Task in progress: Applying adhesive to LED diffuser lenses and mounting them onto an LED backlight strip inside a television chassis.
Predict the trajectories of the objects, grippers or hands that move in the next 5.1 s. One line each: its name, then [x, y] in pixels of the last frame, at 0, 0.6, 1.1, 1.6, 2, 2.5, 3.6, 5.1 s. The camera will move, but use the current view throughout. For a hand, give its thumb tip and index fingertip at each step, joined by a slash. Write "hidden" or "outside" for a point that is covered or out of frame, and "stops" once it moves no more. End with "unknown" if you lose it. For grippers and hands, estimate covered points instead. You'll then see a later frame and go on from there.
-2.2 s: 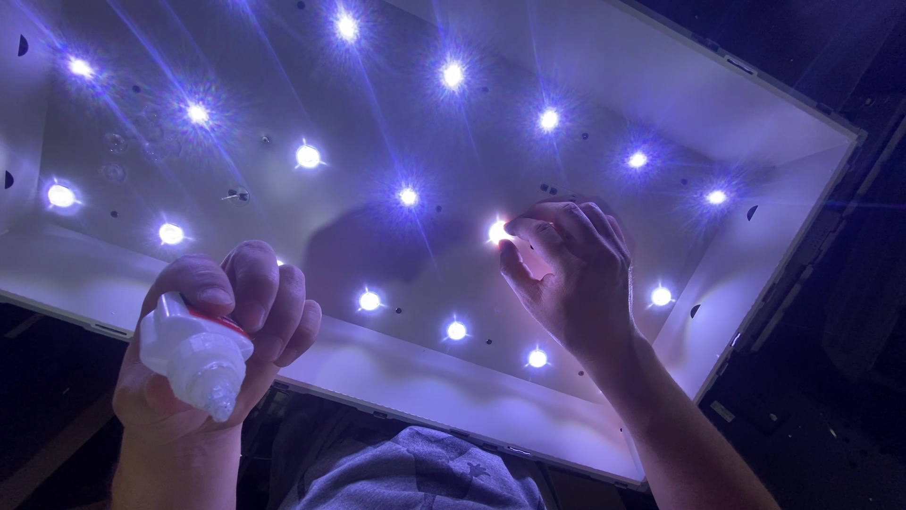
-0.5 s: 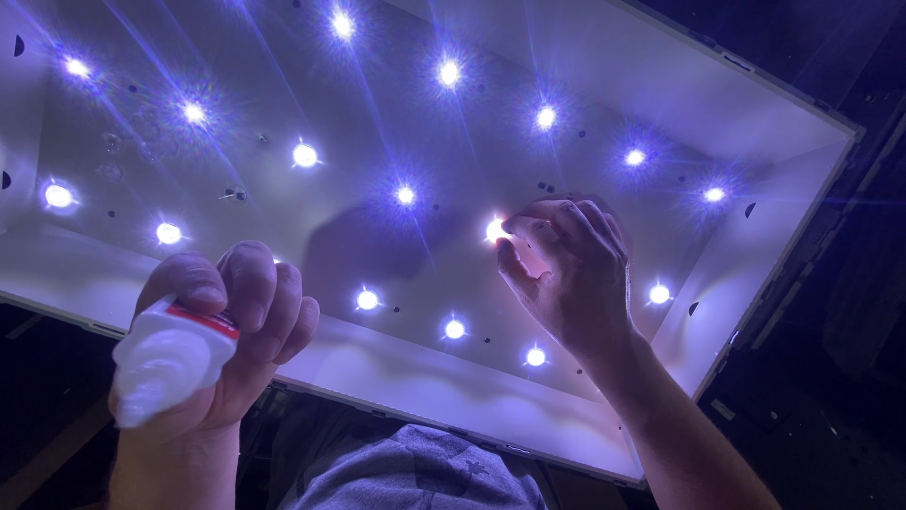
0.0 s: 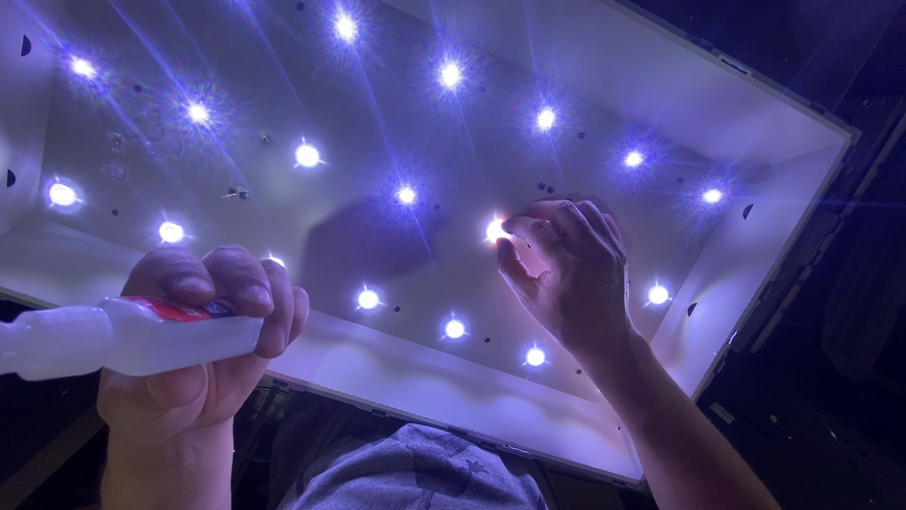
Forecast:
white glue bottle with red label: [142, 340] [134, 345] [139, 333] [132, 331] [130, 332] [122, 332] outside [212, 500]
small clear diffuser lens: hidden hidden hidden hidden hidden hidden [152, 193] [371, 367]
left hand: [175, 385]/[197, 300] [230, 354]/[194, 287] [231, 342]/[197, 275] [224, 347]/[193, 277] [226, 342]/[189, 281] [220, 339]/[186, 281] outside outside/[240, 470]
right hand: [503, 234]/[510, 229] [501, 237]/[511, 228] [502, 238]/[510, 229] [501, 237]/[511, 230] [502, 237]/[511, 227] [513, 242]/[518, 233] [158, 201]/[154, 190] [366, 381]/[382, 360]

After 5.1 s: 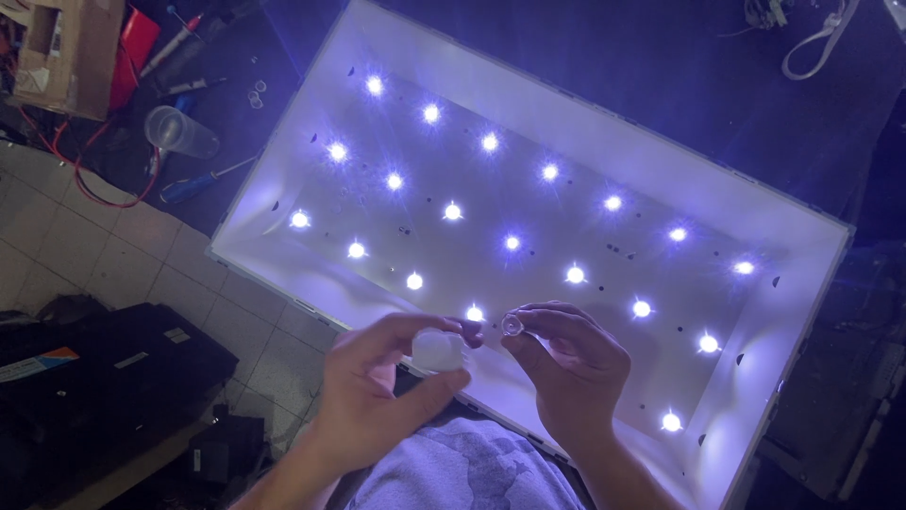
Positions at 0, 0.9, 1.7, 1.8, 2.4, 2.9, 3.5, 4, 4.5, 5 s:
white glue bottle with red label: [439, 350] [349, 259] [346, 265] [346, 264] [343, 266] [330, 284] [329, 292] [333, 299] [322, 306] [318, 307]
small clear diffuser lens: [511, 324] [488, 304] [477, 307] [477, 305] [477, 306] [476, 304] [480, 303] [465, 305] [459, 306] [455, 307]
left hand: [468, 377]/[461, 329] [320, 249]/[352, 224] [334, 258]/[346, 219] [334, 259]/[341, 217] [333, 261]/[341, 219] [315, 284]/[332, 237] [317, 287]/[329, 243] [325, 309]/[334, 245] [312, 321]/[324, 253] [309, 323]/[315, 258]
right hand: [503, 338]/[522, 317] [484, 317]/[502, 293] [468, 322]/[492, 292] [470, 322]/[494, 292] [470, 323]/[494, 292] [469, 321]/[495, 292] [472, 321]/[503, 289] [455, 324]/[483, 291] [451, 327]/[478, 294] [448, 326]/[474, 296]

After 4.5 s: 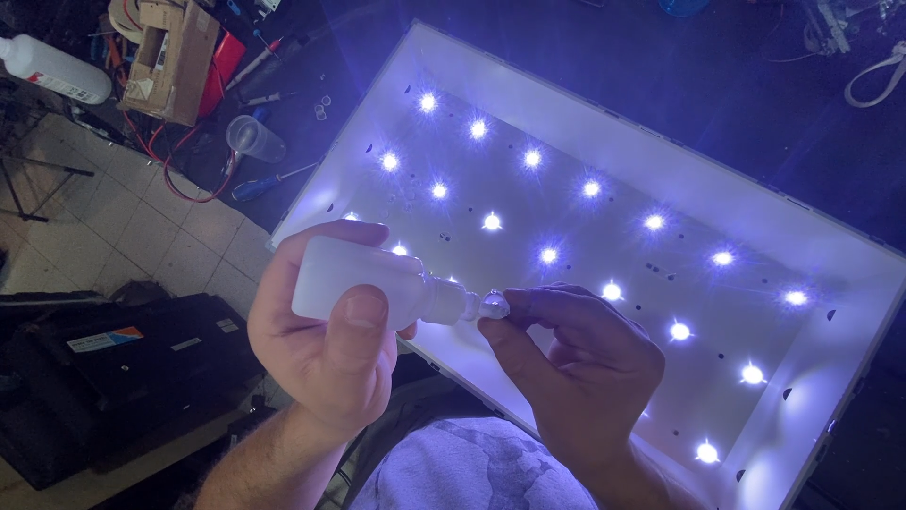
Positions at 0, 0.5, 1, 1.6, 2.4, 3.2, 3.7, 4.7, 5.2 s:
white glue bottle with red label: [375, 286] [371, 288] [375, 261] [387, 293] [381, 251] [389, 262] [401, 264] [412, 252] [410, 252]
small clear diffuser lens: [494, 305] [490, 305] [534, 303] [569, 319] [587, 278] [555, 264] stops
left hand: [368, 295]/[379, 242] [364, 297]/[371, 246] [344, 269]/[390, 239] [385, 309]/[391, 272] [375, 264]/[389, 236] [384, 276]/[396, 247] [397, 278]/[407, 249] [407, 266]/[416, 235] [405, 263]/[415, 237]
right hand: [486, 323]/[513, 294] [483, 322]/[510, 295] [525, 315]/[547, 297] [560, 331]/[578, 312] [582, 284]/[590, 280] [569, 274]/[555, 245] [571, 274]/[555, 240] [556, 276]/[563, 257] [558, 271]/[563, 257]

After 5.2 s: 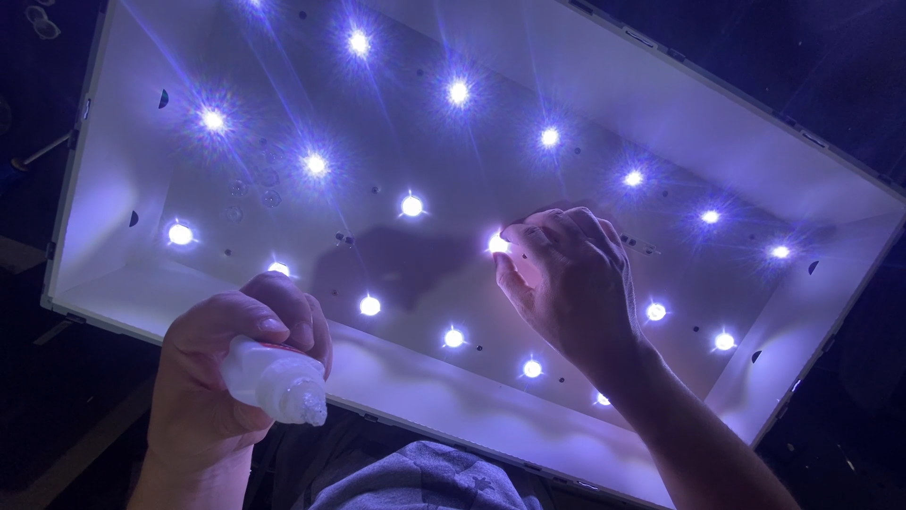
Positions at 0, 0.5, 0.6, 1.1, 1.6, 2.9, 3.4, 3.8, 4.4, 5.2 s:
white glue bottle with red label: [273, 381] [273, 381] [272, 381] [274, 378] [274, 378] [196, 372] [196, 373] [196, 373] [193, 375] [90, 433]
left hand: [267, 419]/[278, 338] [267, 415]/[276, 338] [265, 419]/[276, 338] [266, 412]/[280, 335] [272, 413]/[281, 334] [271, 398]/[257, 316] [260, 401]/[255, 317] [139, 377]/[265, 323] [280, 397]/[251, 320] [206, 440]/[180, 373]
right hand: [504, 252]/[509, 238] [503, 250]/[510, 240] [502, 252]/[509, 240] [502, 251]/[508, 241] [503, 251]/[509, 244] [504, 252]/[506, 243] [503, 251]/[507, 243] [502, 255]/[508, 239] [505, 250]/[507, 239] [435, 228]/[439, 225]

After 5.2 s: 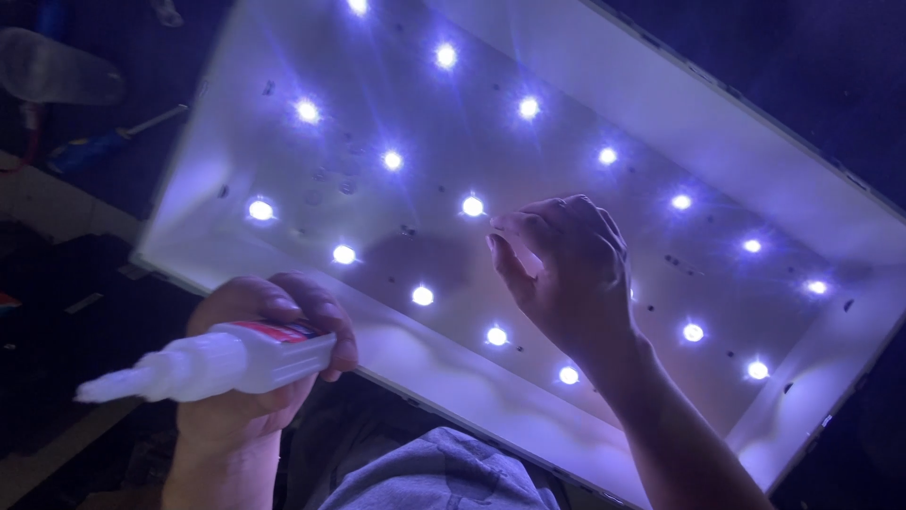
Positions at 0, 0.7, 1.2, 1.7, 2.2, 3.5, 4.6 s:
white glue bottle with red label: [224, 363] [91, 244] [99, 235] [58, 226] outside [27, 468] outside
small clear diffuser lens: hidden hidden hidden hidden [364, 157] [389, 350] [366, 378]
left hand: [309, 386]/[296, 323] [111, 296]/[160, 223] [107, 284]/[176, 220] [71, 276]/[129, 207] outside/[44, 202] outside/[90, 359] outside/[59, 378]
right hand: [496, 232]/[502, 229] [475, 223]/[484, 203] [474, 222]/[480, 202] [395, 193]/[392, 175] [374, 165]/[367, 149] [389, 368]/[408, 337] [365, 392]/[386, 358]

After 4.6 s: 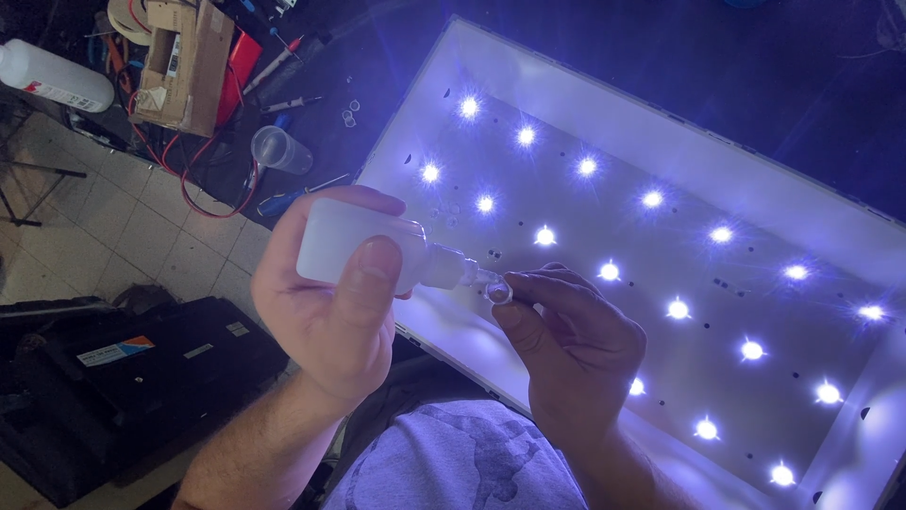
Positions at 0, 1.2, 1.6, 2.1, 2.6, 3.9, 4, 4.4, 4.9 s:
white glue bottle with red label: [377, 251] [359, 264] [347, 265] [376, 264] [349, 257] [345, 171] [349, 170] stops
small clear diffuser lens: [497, 292] [499, 289] [498, 288] [496, 285] [494, 281] [505, 230] [499, 219] [492, 208] [493, 208]
left hand: [383, 249]/[389, 218] [362, 260]/[376, 230] [346, 261]/[366, 230] [381, 267]/[390, 230] [345, 257]/[365, 220] [327, 167]/[350, 152] [332, 168]/[353, 151] [334, 167]/[355, 158] [336, 169]/[360, 161]
right hand: [495, 304]/[512, 276] [497, 303]/[512, 278] [495, 304]/[511, 276] [491, 299]/[510, 272] [491, 295]/[506, 270] [504, 241]/[507, 234] [500, 227]/[499, 223] [497, 218]/[503, 203] [495, 224]/[499, 192]

